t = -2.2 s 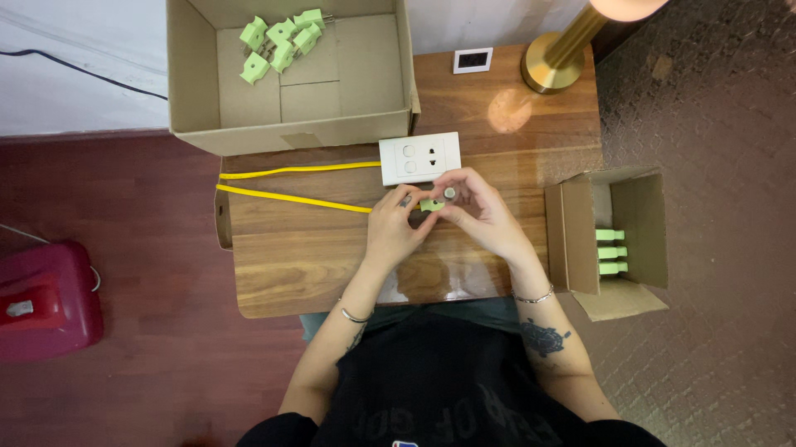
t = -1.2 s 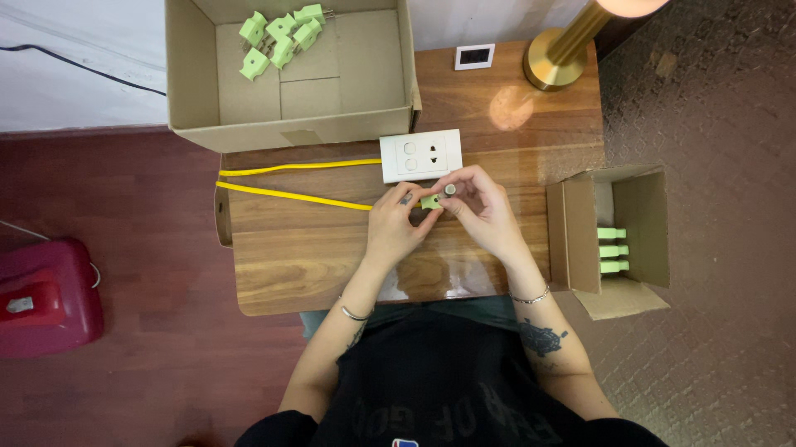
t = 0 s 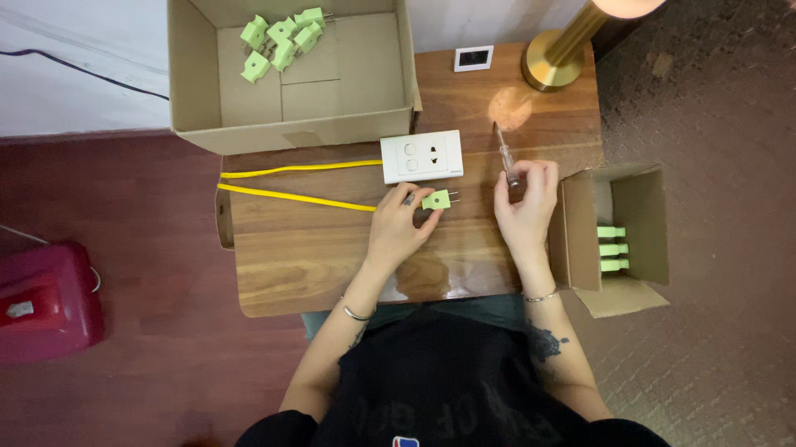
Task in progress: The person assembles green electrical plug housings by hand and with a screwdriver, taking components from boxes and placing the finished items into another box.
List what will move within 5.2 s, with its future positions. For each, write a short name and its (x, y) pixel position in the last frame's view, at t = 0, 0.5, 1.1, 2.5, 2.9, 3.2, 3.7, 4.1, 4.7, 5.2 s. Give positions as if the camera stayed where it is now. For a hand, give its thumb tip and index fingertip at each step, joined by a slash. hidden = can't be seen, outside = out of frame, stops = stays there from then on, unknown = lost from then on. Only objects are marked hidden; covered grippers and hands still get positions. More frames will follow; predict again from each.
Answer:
metal plug prong: (453, 192) (453, 192) (452, 194) hidden hidden hidden hidden (454, 207) stops
metal plug prong: (454, 201) (455, 201) (454, 202) hidden hidden hidden hidden (456, 217) stops
left hand: (438, 212)/(432, 195) (437, 213)/(432, 194) (435, 214)/(430, 194) (419, 218)/(417, 214) stops
right hand: (506, 174)/(513, 176) (495, 181)/(499, 173) (462, 199)/(460, 187) (441, 221)/(441, 202) (441, 221)/(440, 202) (440, 222)/(439, 202) (455, 206)/(455, 184) (460, 197)/(452, 181) (460, 200)/(448, 191) (457, 199)/(447, 191)

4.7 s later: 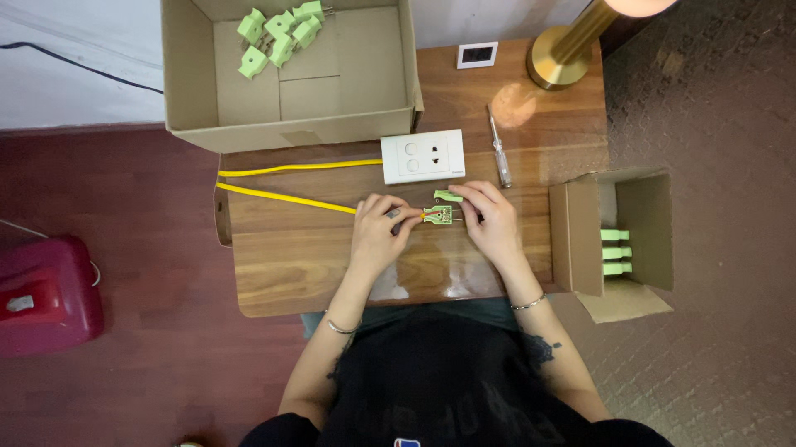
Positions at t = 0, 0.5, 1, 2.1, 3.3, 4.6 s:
right hand: (462, 201)/(450, 191) (459, 200)/(449, 192) (461, 199)/(452, 192) (460, 211)/(456, 209) (471, 204)/(470, 205) (457, 223)/(457, 221)

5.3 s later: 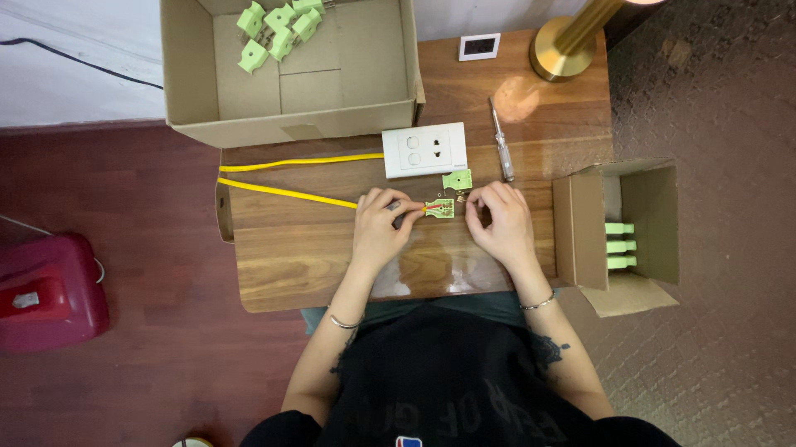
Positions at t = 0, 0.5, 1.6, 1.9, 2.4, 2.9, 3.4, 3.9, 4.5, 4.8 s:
left hand: (421, 213)/(421, 211) (421, 214)/(422, 211) (395, 219)/(406, 213) (382, 210)/(392, 201) (413, 198)/(418, 202) (405, 200)/(417, 195) (400, 206)/(411, 199) (443, 222)/(438, 200) stops
right hand: (469, 205)/(471, 206) (469, 204)/(470, 201) (451, 222)/(452, 202) (451, 222)/(451, 203) (452, 221)/(450, 205) (451, 221)/(451, 204) (452, 221)/(450, 203) (463, 211)/(462, 199) (480, 202)/(475, 198) (474, 203)/(473, 199)

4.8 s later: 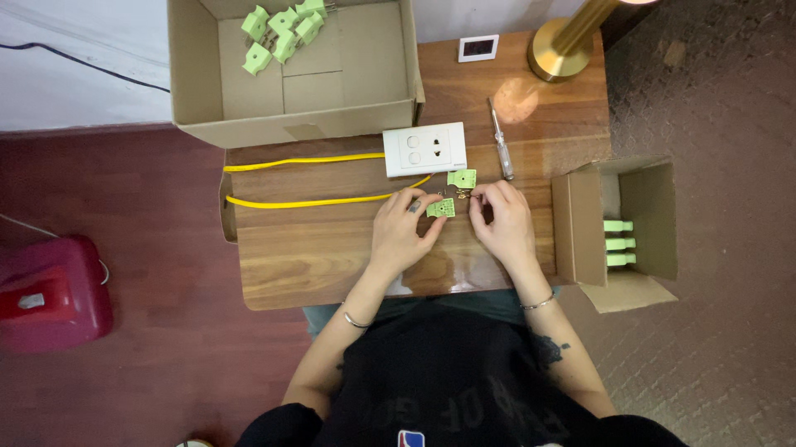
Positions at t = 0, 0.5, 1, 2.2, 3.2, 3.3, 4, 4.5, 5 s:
metal plug prong: (466, 196) (467, 196) (466, 199) (456, 209) stops
right hand: (474, 201)/(473, 197) (472, 201)/(473, 200) (472, 203)/(472, 201) (463, 210)/(463, 208) (461, 215)/(459, 211) (462, 214)/(460, 212) (458, 214)/(457, 210) (468, 203)/(464, 199) (467, 202)/(461, 197)

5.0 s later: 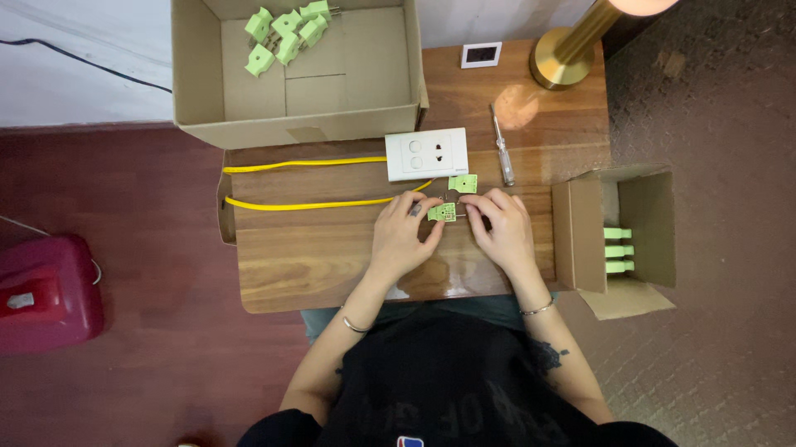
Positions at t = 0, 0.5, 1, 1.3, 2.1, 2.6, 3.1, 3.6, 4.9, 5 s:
right hand: (468, 207)/(462, 202) (472, 204)/(470, 201) (471, 203)/(467, 198) (468, 206)/(467, 202) (472, 206)/(472, 206) (461, 208)/(464, 205) (463, 208)/(463, 205) (454, 217)/(454, 213) (469, 199)/(470, 188) (467, 201)/(471, 188)

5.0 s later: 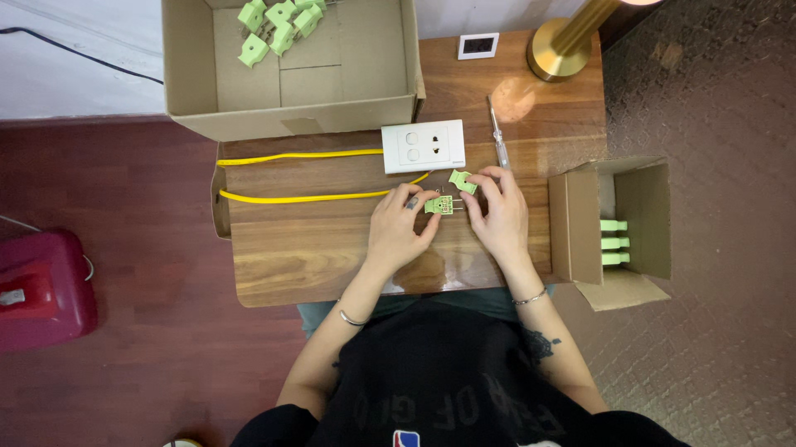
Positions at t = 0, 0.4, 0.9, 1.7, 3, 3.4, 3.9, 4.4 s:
green plug cover half: (463, 181) (464, 182) (466, 182) (466, 183) (442, 207) stops
right hand: (464, 193)/(468, 180) (470, 189)/(468, 175) (471, 189)/(473, 173) (464, 194)/(475, 175) (445, 217)/(446, 198) (446, 220)/(446, 202) (452, 211)/(452, 203) (448, 213)/(450, 195)

